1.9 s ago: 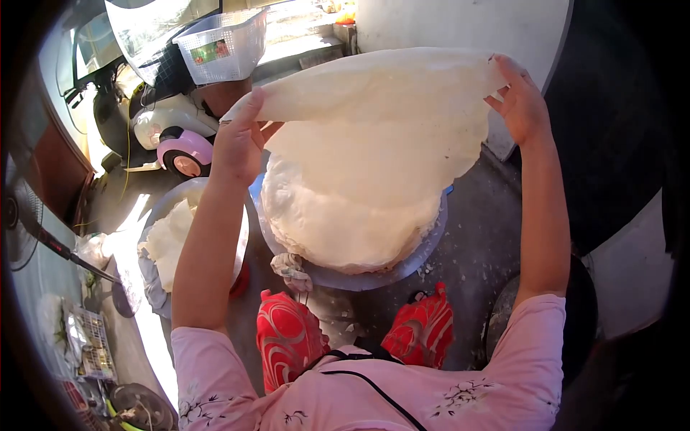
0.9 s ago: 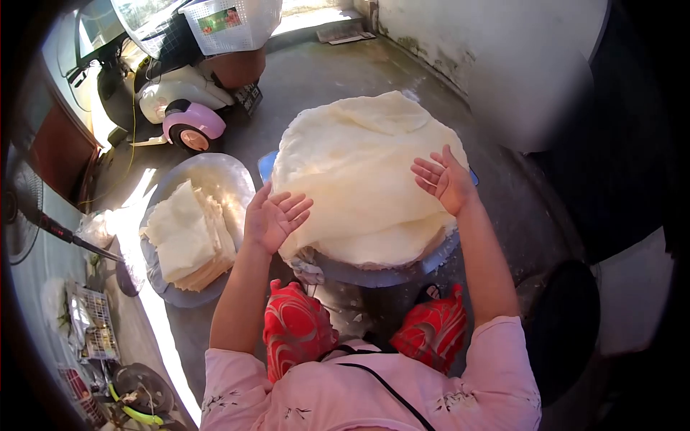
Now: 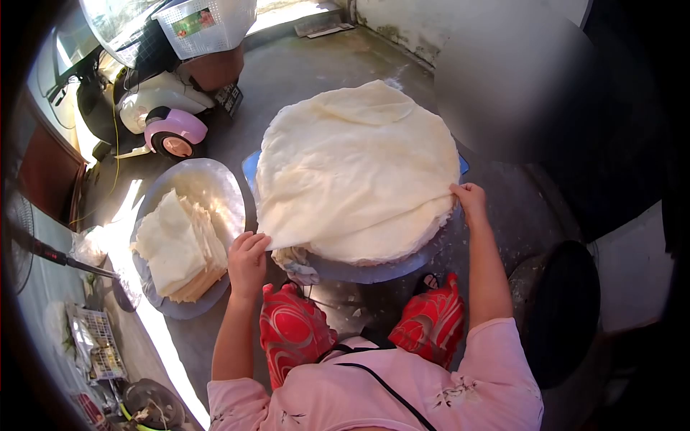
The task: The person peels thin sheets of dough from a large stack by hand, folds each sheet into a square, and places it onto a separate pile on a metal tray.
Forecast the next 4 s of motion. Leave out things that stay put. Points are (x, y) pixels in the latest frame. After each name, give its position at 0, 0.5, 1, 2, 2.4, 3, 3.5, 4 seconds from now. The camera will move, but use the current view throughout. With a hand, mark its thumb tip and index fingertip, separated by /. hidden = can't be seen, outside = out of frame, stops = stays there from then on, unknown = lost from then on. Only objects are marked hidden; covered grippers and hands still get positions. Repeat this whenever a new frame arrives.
thin white dough sheet: (356, 185) (352, 196) (327, 198) (325, 200) (325, 203) (328, 209) (352, 195) (356, 187)
left hand: (260, 252)/(265, 238) (391, 237)/(379, 206) (380, 273)/(382, 256) (369, 252)/(361, 227) (276, 227)/(261, 220) (268, 240)/(267, 239) (382, 195)/(376, 189) (348, 219)/(347, 211)
right hand: (451, 183)/(457, 194) (447, 167)/(448, 172) (352, 217)/(353, 216) (374, 149)/(376, 141) (361, 207)/(357, 184) (371, 207)/(369, 202) (382, 175)/(373, 188) (397, 197)/(395, 188)

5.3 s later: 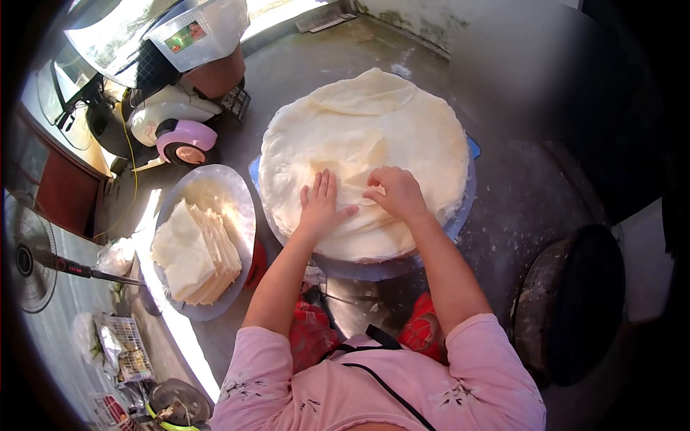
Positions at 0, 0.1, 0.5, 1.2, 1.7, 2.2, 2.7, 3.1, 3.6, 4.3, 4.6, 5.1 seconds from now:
thin white dough sheet: (350, 178) (350, 177) (351, 182) (337, 195) (203, 244) (179, 251) (167, 258) (180, 253) stops
left hand: (354, 210)/(329, 174) (357, 213)/(327, 173) (357, 213)/(341, 175) (309, 233)/(305, 213) (189, 259)/(197, 240) (173, 277)/(171, 268) (182, 253)/(177, 233) (184, 237)/(181, 220) (183, 239)/(180, 219) (244, 303)/(249, 302) (236, 292)/(236, 286) (235, 294)/(232, 289)
right hand: (368, 188)/(373, 187) (368, 197)/(374, 195) (383, 174)/(383, 166) (362, 179)/(363, 161) (193, 221)/(197, 189) (203, 257)/(205, 239) (194, 295)/(179, 286) (198, 295)/(184, 286) (207, 291)/(191, 286) (349, 258)/(340, 253) (363, 264)/(354, 258) (363, 264)/(356, 259)

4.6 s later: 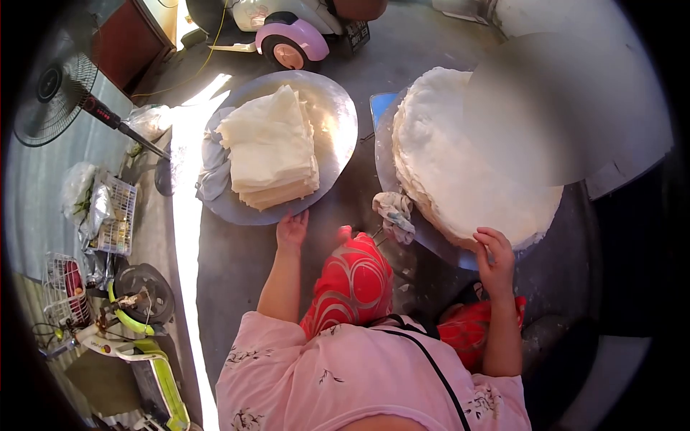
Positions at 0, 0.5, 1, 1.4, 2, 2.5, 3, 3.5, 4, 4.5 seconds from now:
thin white dough sheet: (474, 167) (474, 167) (474, 167) (474, 167) (475, 155) (521, 149) (547, 298) (602, 191) (514, 211) (503, 173)
left hand: (288, 210)/(290, 204) (287, 211)/(284, 205) (305, 218)/(309, 215) (359, 252)/(366, 231) (368, 241)/(379, 221) (422, 213)/(427, 199) (438, 235)/(448, 212) outside/(483, 0) (418, 195)/(422, 178) (401, 141)/(420, 144)
right hand: (481, 245)/(480, 236) (479, 244)/(478, 237) (495, 223)/(494, 216) (525, 146)/(524, 147) (532, 122)/(531, 126) (577, 226)/(565, 202) (628, 354)/(639, 319) unknown

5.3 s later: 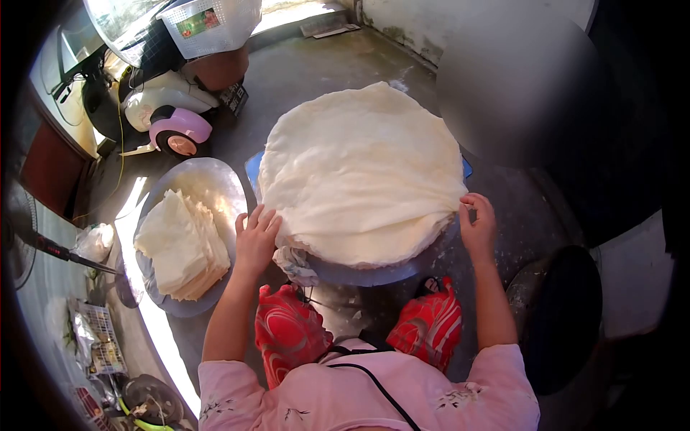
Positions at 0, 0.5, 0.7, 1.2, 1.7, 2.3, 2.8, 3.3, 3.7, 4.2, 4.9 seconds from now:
thin white dough sheet: (361, 185) (367, 181) (344, 117) (375, 163) (374, 185) (361, 189) (349, 190) (341, 190) (344, 192) (339, 188) (383, 189)
left hand: (272, 235)/(280, 221) (302, 169)/(288, 137) (358, 197)/(305, 167) (295, 196)/(304, 180) (297, 224)/(296, 217) (418, 236)/(404, 200) (383, 261)/(382, 242) (355, 246)/(350, 217) (276, 210)/(267, 202) (280, 204)/(275, 205) (399, 224)/(397, 217)
right hand: (465, 205)/(467, 202) (314, 158)/(322, 160) (347, 77)/(328, 83) (475, 189)/(471, 183) (480, 214)/(472, 218) (448, 178)/(451, 179) (381, 202)/(383, 191) (387, 187)/(397, 165) (370, 225)/(368, 203) (369, 225)/(369, 211) (392, 194)/(411, 180)

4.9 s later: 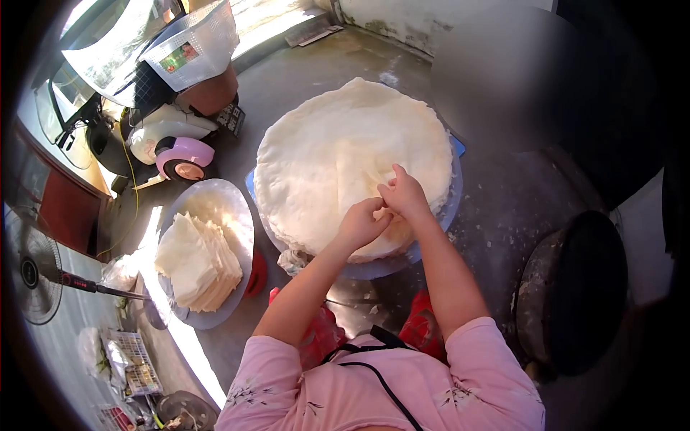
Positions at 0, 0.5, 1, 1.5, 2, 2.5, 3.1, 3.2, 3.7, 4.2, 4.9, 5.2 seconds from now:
thin white dough sheet: (372, 181) (372, 181) (369, 182) (370, 187) (314, 210) (158, 236) (177, 261) (175, 263) (186, 263) stops
left hand: (388, 214)/(386, 206) (368, 222)/(363, 195) (346, 220)/(354, 203) (347, 200)/(327, 186) (278, 231)/(291, 213) (139, 268)/(140, 244) (166, 283)/(151, 274) (178, 266)/(167, 250) (190, 242)/(182, 227) (230, 246)/(221, 225) (272, 232)/(275, 225) (302, 254)/(308, 245)
right hand: (377, 185)/(396, 168) (393, 187)/(398, 162) (397, 195)/(395, 176) (404, 187)/(409, 171) (345, 204)/(342, 189) (161, 224)/(162, 202) (194, 266)/(184, 249) (190, 298)/(177, 288) (206, 313)/(188, 302) (292, 289)/(276, 279) (342, 236)/(341, 231) (329, 249)/(331, 245)

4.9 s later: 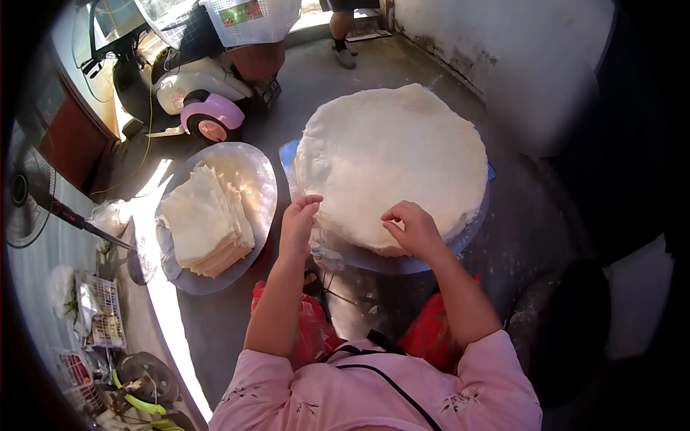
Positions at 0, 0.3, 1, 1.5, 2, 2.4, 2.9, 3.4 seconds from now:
left hand: (317, 205)/(319, 198) (339, 234)/(348, 226) (338, 241)/(345, 227) (340, 240)/(344, 228) (338, 243)/(343, 230) (338, 246)/(343, 232) (358, 243)/(346, 216) (361, 245)/(348, 219)
right hand: (387, 224)/(387, 218) (367, 235)/(369, 232) (371, 206)/(379, 201) (379, 192)/(381, 188) (352, 224)/(354, 221) (353, 212)/(358, 212) (379, 162)/(376, 159) (328, 152)/(337, 136)

